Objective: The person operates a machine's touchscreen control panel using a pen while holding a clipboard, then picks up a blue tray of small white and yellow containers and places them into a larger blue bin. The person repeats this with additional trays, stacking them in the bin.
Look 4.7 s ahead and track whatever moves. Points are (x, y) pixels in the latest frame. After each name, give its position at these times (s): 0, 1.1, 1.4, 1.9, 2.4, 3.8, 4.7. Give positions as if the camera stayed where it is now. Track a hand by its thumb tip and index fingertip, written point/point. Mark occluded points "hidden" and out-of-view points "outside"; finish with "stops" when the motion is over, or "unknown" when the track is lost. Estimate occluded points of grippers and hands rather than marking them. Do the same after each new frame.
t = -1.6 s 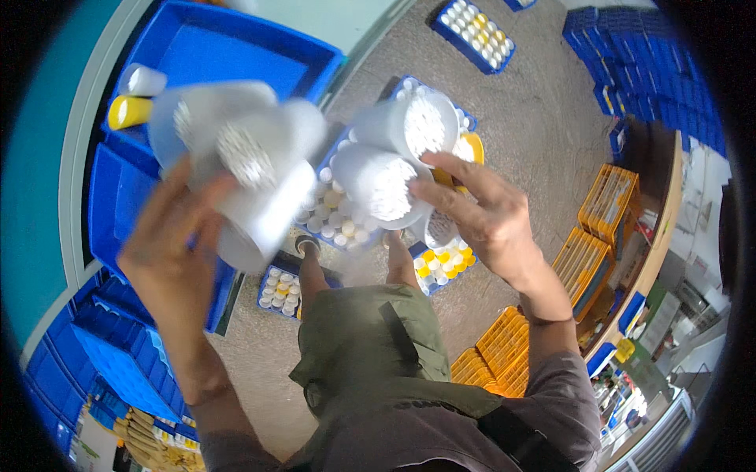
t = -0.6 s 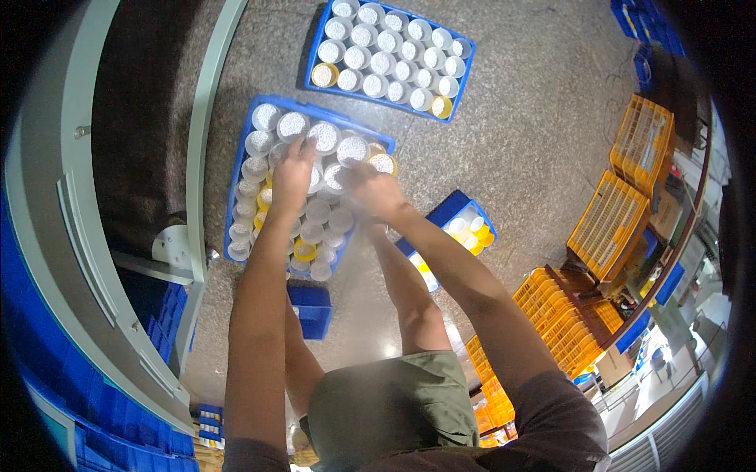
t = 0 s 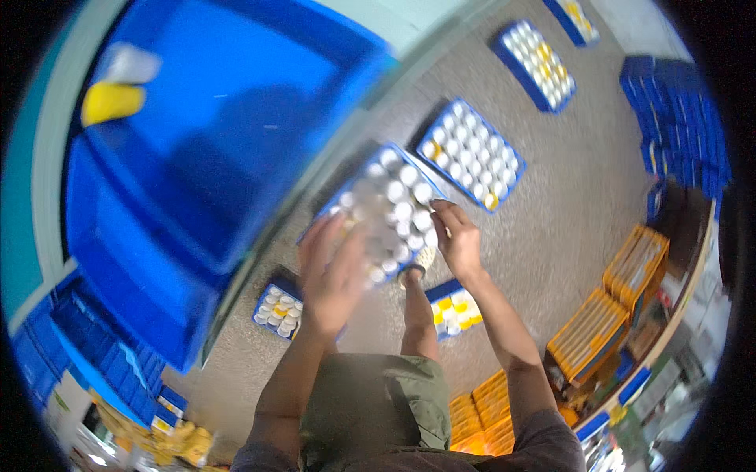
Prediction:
pair of cups, one yellow and one white: (119, 85) (351, 306) (407, 183) hidden hidden hidden hidden
empty blue bin: (236, 112) (236, 112) (236, 112) (236, 112) (211, 101) (558, 429) (629, 410)
empty blue bin: (136, 265) (133, 263) (132, 272) (125, 276) (132, 257) (603, 447) (667, 353)
left hand: (349, 250)/(350, 232) (239, 264)/(235, 275) (218, 284)/(217, 293) (205, 310)/(205, 323) (250, 262)/(229, 263) (565, 450)/(576, 451) (646, 353)/(648, 353)
right hand: (434, 217)/(431, 203) (356, 272)/(348, 242) (419, 169)/(421, 168) (389, 169)/(394, 167) (278, 115)/(297, 139) (511, 455)/(510, 451) (613, 422)/(613, 414)

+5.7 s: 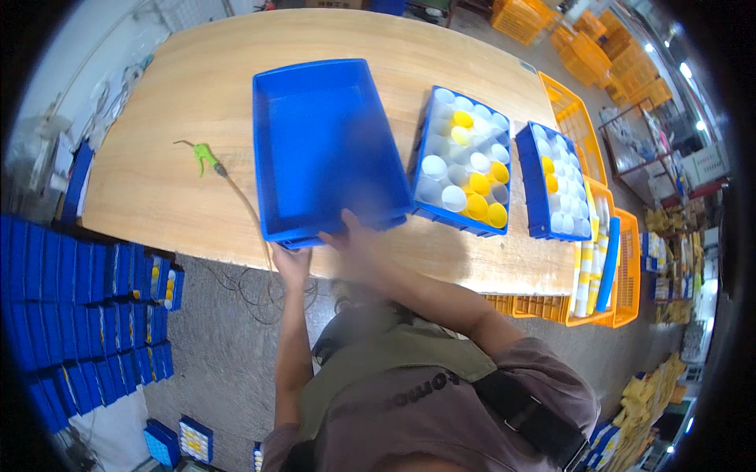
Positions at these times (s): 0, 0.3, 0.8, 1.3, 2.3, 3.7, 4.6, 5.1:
empty blue bin: (331, 234) (338, 214) (338, 214) (338, 214) (338, 214) hidden hidden hidden
blue tray of white and yellow cups: (463, 160) (463, 160) (457, 192) (359, 367) (330, 422) (318, 428) (318, 427) (326, 429)
green air blow gun: (204, 156) (204, 156) (204, 156) (204, 156) (161, 235) (235, 454) (272, 470) outside
left hand: (306, 237)/(280, 224) (317, 236)/(299, 236) (438, 248)/(419, 246) (312, 417)/(302, 413) (374, 436)/(382, 443) (374, 429)/(382, 426) (362, 430)/(379, 446) (365, 431)/(383, 443)
right hand: (339, 223)/(336, 221) (378, 242)/(361, 246) (519, 187)/(513, 181) (383, 282)/(377, 265) (190, 230)/(184, 228) (234, 422)/(227, 408) (271, 430)/(263, 418) (310, 446)/(299, 439)

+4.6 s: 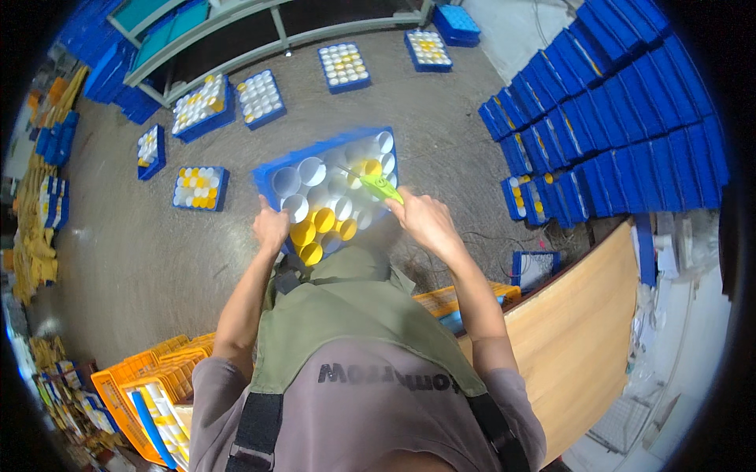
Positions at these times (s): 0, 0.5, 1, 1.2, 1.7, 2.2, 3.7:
blue tray of white and yellow cups: (331, 192) (321, 193) (283, 168) (274, 158) (262, 148) (261, 145) (179, 121)
green air blow gun: (380, 188) (314, 186) (278, 185) (289, 152) (323, 107) (313, 122) (194, 40)
left hand: (284, 212)/(257, 196) (281, 210)/(254, 199) (252, 198)/(234, 198) (243, 198)/(240, 205) (229, 195)/(232, 198) (226, 190)/(230, 193) (162, 169)/(166, 174)
right hand: (390, 202)/(403, 203) (338, 205)/(353, 199) (319, 214)/(337, 212) (330, 183)/(347, 183) (358, 131)/(376, 136) (350, 148)/(368, 155) (236, 55)/(249, 52)

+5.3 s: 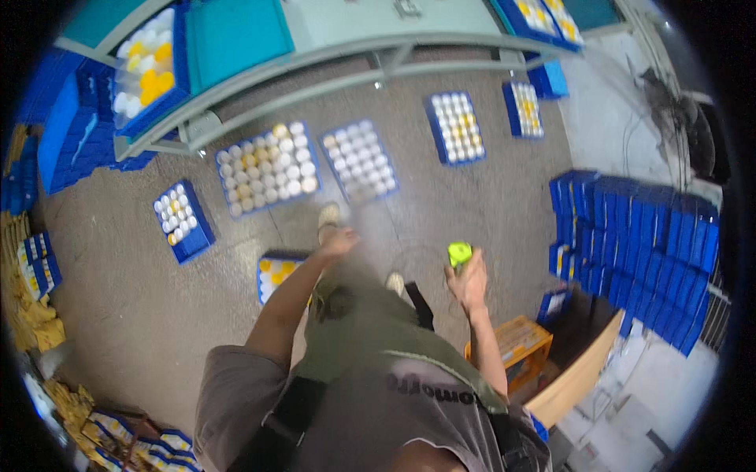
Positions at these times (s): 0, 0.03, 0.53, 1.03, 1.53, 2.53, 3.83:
blue tray of white and yellow cups: (279, 276) (279, 276) (279, 276) (295, 281) (293, 295) (417, 320) (443, 324)
green air blow gun: (459, 254) (457, 255) (448, 306) (441, 314) (450, 337) (463, 371) (503, 346)
left hand: (351, 222)/(348, 220) (355, 240)/(351, 236) (331, 318)/(331, 317) (324, 294)/(328, 289) (286, 325)/(294, 323) (391, 352)/(371, 347) (416, 357)/(402, 358)
right hand: (444, 266)/(464, 251) (442, 271)/(461, 258) (440, 318)/(441, 312) (439, 327)/(438, 319) (445, 346)/(448, 341) (464, 382)/(467, 370) (502, 356)/(503, 345)

